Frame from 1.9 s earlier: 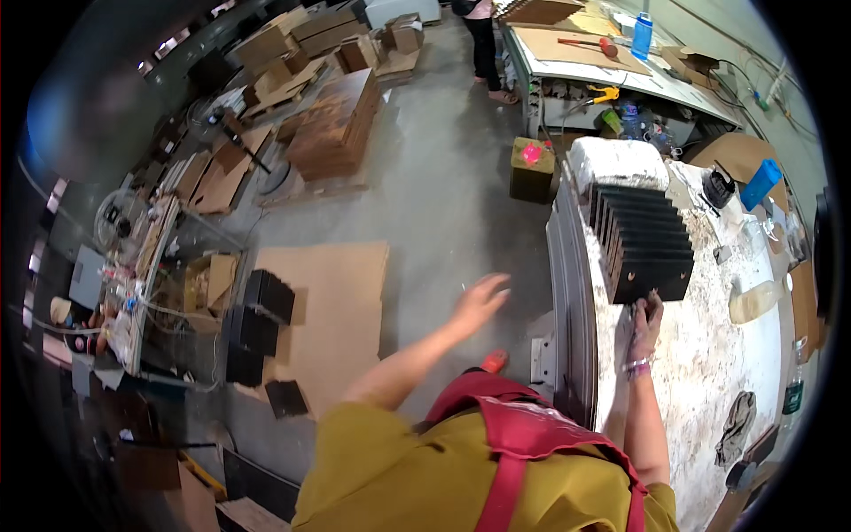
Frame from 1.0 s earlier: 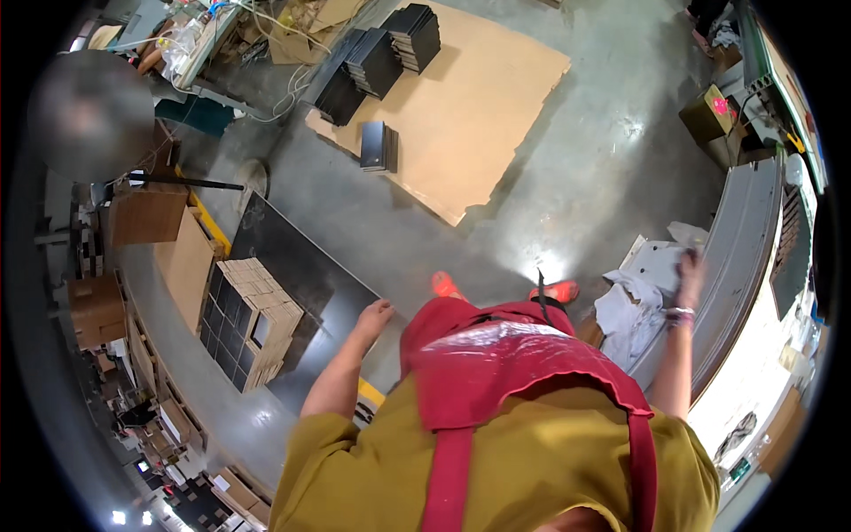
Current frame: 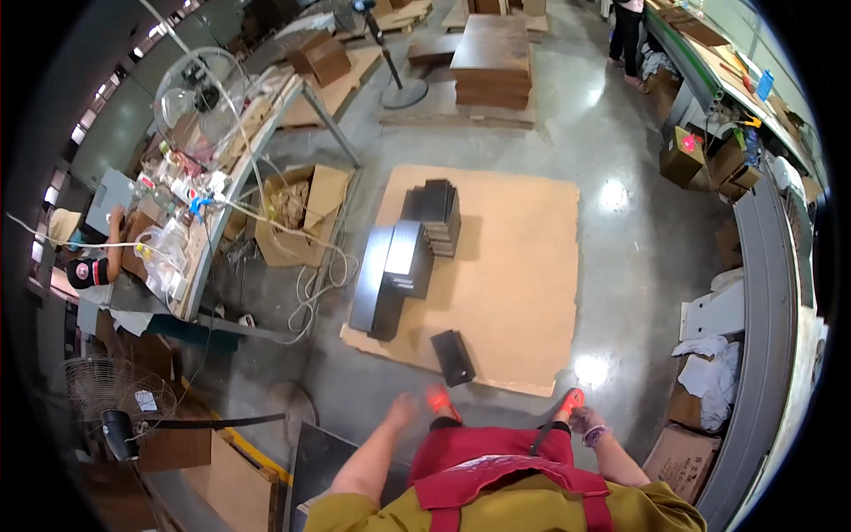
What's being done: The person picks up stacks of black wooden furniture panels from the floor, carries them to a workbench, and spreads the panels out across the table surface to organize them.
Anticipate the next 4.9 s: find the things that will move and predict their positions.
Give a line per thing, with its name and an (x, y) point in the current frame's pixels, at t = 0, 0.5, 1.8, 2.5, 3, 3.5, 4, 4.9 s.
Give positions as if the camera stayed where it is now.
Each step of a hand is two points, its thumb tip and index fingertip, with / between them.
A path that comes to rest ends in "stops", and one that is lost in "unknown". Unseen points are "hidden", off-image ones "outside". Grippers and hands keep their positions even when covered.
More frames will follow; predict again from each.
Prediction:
stack of black wooden panels: (452, 356) (452, 356) (449, 339) (435, 325) (431, 321) (442, 316) (461, 334) (446, 391)
left hand: (414, 401)/(411, 397) (414, 364)/(416, 374) (437, 349)/(455, 358) (422, 337)/(428, 335) (431, 344)/(428, 336) (437, 339)/(433, 327) (448, 345)/(448, 336) (446, 385)/(445, 387)
right hand: (575, 408)/(571, 409) (485, 375)/(492, 369) (442, 310)/(444, 318) (451, 295)/(447, 292) (454, 297)/(453, 288) (460, 283)/(454, 277) (472, 301)/(464, 300) (464, 383)/(452, 387)

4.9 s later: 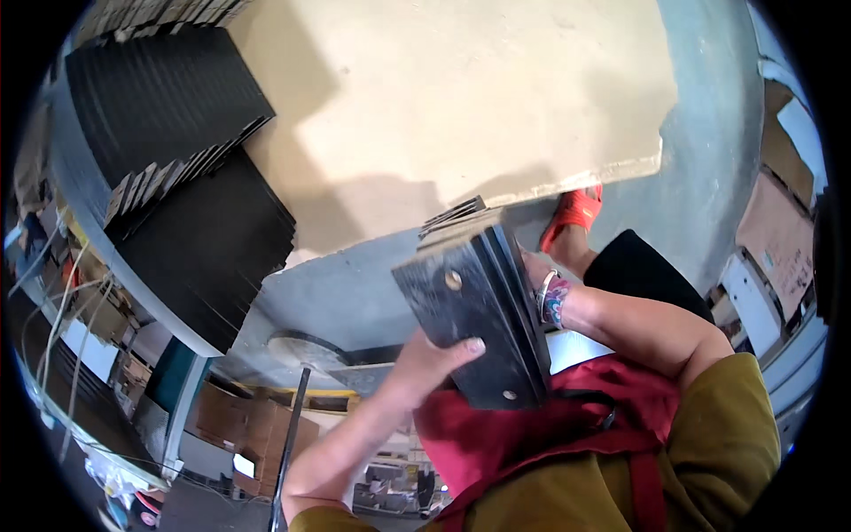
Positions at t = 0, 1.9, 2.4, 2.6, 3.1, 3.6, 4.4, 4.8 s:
stack of black wooden panels: (476, 306) (432, 219) (453, 212) (450, 207) (448, 212) (455, 208) (459, 210) (475, 210)
left hand: (479, 341)/(471, 313) (480, 152)/(428, 150) (480, 164)/(443, 156) (467, 160)/(438, 153) (451, 160)/(431, 179) (438, 138)/(429, 165) (390, 154)/(409, 181) (401, 185)/(435, 186)
right hand: (497, 234)/(471, 248) (486, 215)/(459, 211) (500, 212)/(468, 209) (507, 206)/(480, 200) (502, 201)/(470, 198) (523, 172)/(486, 170) (529, 161)/(496, 164) (540, 165)/(515, 152)

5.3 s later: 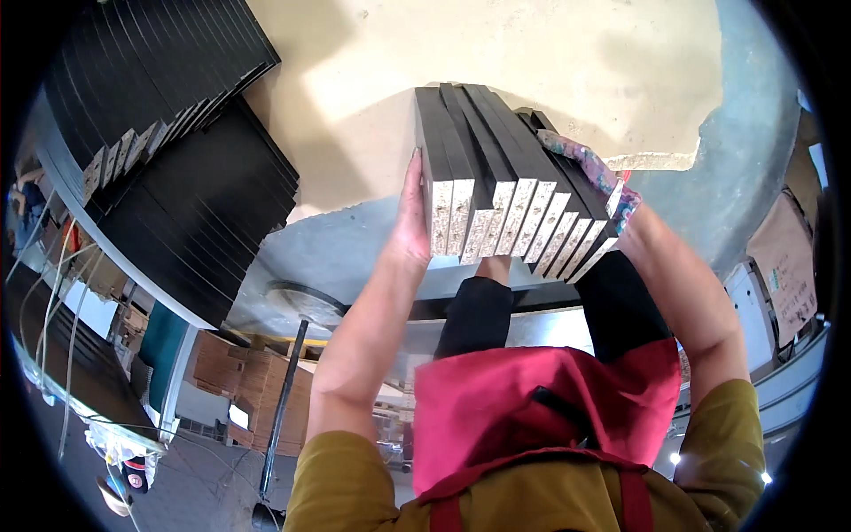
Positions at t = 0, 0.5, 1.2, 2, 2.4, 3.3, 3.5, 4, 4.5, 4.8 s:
stack of black wooden panels: (509, 184) (491, 178) (508, 175) (514, 178) (485, 192) hidden hidden hidden hidden hidden
left hand: (415, 149)/(466, 151) (409, 156)/(446, 155) (418, 149)/(464, 144) (419, 150)/(473, 155) (407, 185)/(452, 176) unknown
right hand: (549, 137)/(526, 138) (538, 120)/(516, 123) (495, 116)/(499, 135) (539, 123)/(526, 135) (543, 154)/(530, 134) unknown

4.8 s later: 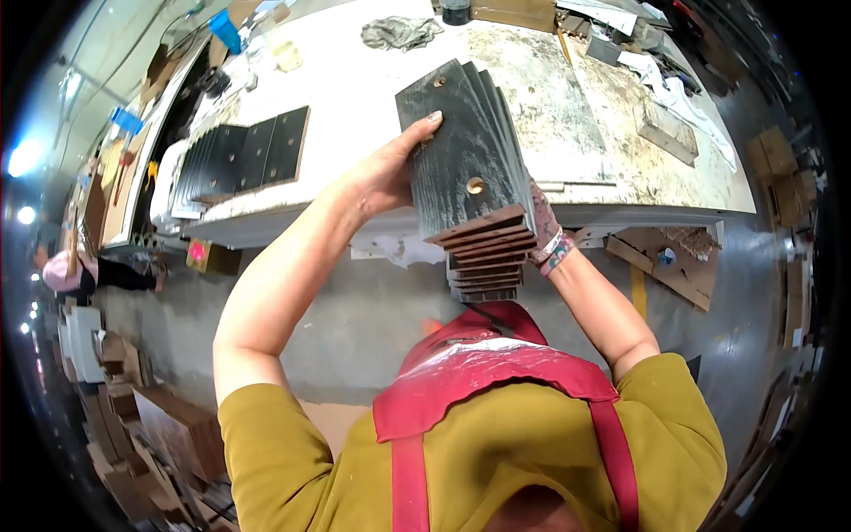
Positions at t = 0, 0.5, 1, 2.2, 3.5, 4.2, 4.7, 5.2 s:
stack of black wooden panels: (472, 173) (435, 90) (425, 83) (446, 115) (351, 105) stops
black wooden panel with three holes: (286, 146) (286, 146) (286, 146) (286, 146) (286, 146) (286, 146) (305, 150) (300, 157)
black wooden panel with three holes: (255, 156) (255, 156) (255, 156) (255, 156) (255, 156) (255, 156) (275, 156) (255, 156)
left hand: (442, 115)/(464, 139) (430, 57)/(444, 77) (436, 61)/(439, 86) (475, 186)/(472, 187) (323, 100)/(349, 102) (274, 181)/(252, 161) (264, 162)/(258, 153) (239, 163)/(232, 140)
right hand: (522, 168)/(483, 171) (490, 107)/(458, 109) (471, 130)/(465, 138) (408, 80)/(419, 102) (416, 94)/(401, 114) (317, 206)/(312, 185) (309, 148)/(334, 131) (299, 142)/(315, 130)

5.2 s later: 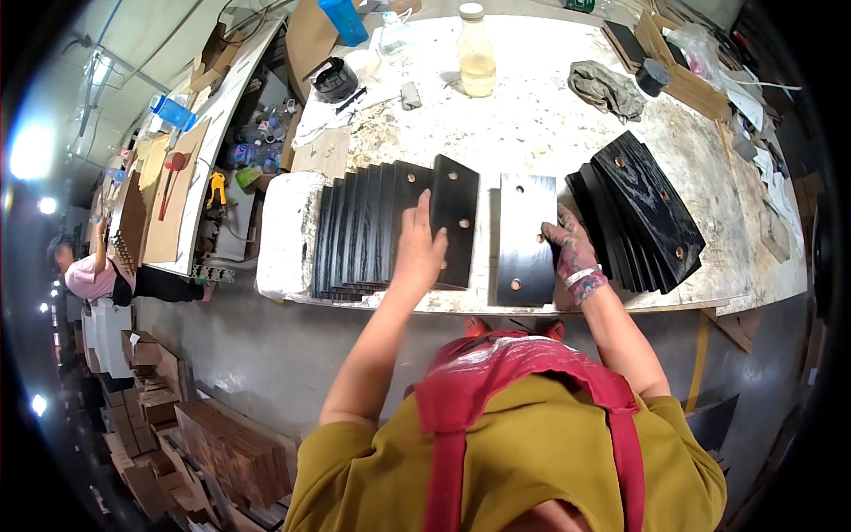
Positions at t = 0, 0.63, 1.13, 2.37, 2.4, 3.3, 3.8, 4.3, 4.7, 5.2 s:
stack of black wooden panels: (634, 215) (634, 215) (639, 214) (620, 204) (610, 206) (567, 214) (570, 217) (546, 228) (534, 232) (533, 231)
black wooden panel with three holes: (527, 239) (441, 206) (518, 213) (518, 213) (518, 213) hidden hidden hidden hidden hidden
black wooden panel with three holes: hidden hidden hidden (656, 205) (648, 205) (632, 197) (671, 181) (671, 181) (671, 181) (663, 214)
left hand: (438, 235)/(425, 197) (441, 265)/(438, 226) (504, 266)/(497, 222) (601, 212)/(569, 195) (593, 212)/(559, 195) (511, 241)/(480, 230) (494, 255)/(475, 229) (479, 243)/(455, 237) (511, 253)/(461, 230) (494, 254)/(453, 225)
right hand: (540, 226)/(541, 204) (470, 265)/(463, 224) (664, 199)/(646, 183) (649, 215)/(643, 192) (645, 215)/(639, 192) (566, 195)/(551, 156) (529, 219)/(518, 202) (524, 224)/(512, 207) (625, 146)/(624, 120) (672, 210)/(674, 201)

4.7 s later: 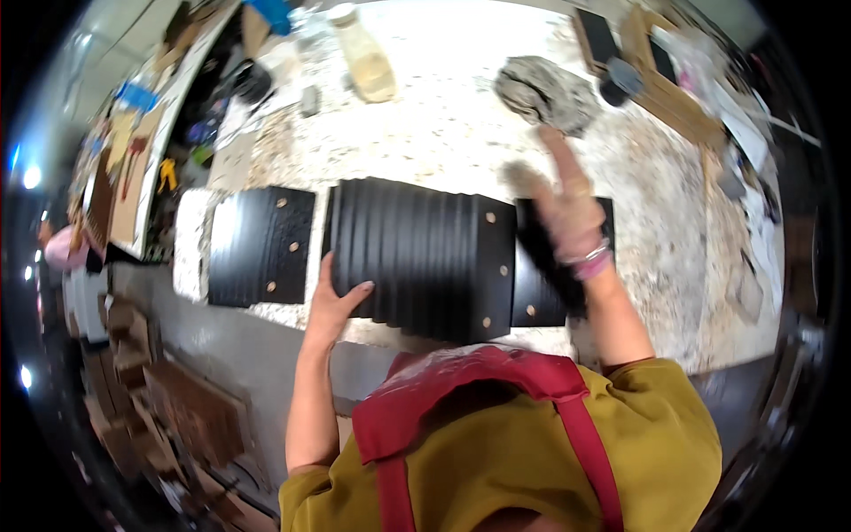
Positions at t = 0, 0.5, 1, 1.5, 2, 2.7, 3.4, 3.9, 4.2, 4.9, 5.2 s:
stack of black wooden panels: (419, 259) (421, 254) (408, 252) (340, 248) (367, 249) (374, 240) (358, 229) (384, 236) (378, 231) (367, 240) (342, 252)
row of black wooden panels: (255, 246) (255, 246) (255, 246) (255, 246) (255, 246) (255, 246) (255, 246) (255, 246) (260, 221) (272, 214) (272, 214)
black wooden panel with three holes: (593, 250) (596, 260) (517, 258) (459, 248) (478, 258) (513, 258) (436, 244) (437, 244) (420, 253) (415, 254) (398, 262)
left hand: (371, 287)/(333, 253) (359, 283)/(327, 245) (363, 271)/(327, 221) (291, 264)/(277, 247) (303, 304)/(286, 277) (430, 304)/(423, 267) (389, 313)/(394, 282) (333, 168)/(323, 164) (347, 167)/(347, 146) (380, 241)/(381, 208) (366, 415)/(357, 405)
right hand: (533, 184)/(544, 148) (606, 261)/(618, 246) (521, 270)/(506, 266) (469, 254)/(456, 257) (483, 271)/(481, 255) (521, 272)/(511, 248) (437, 267)/(456, 226) (444, 252)/(458, 227) (424, 260)/(440, 236) (396, 315)/(399, 271) (428, 289)/(415, 261)

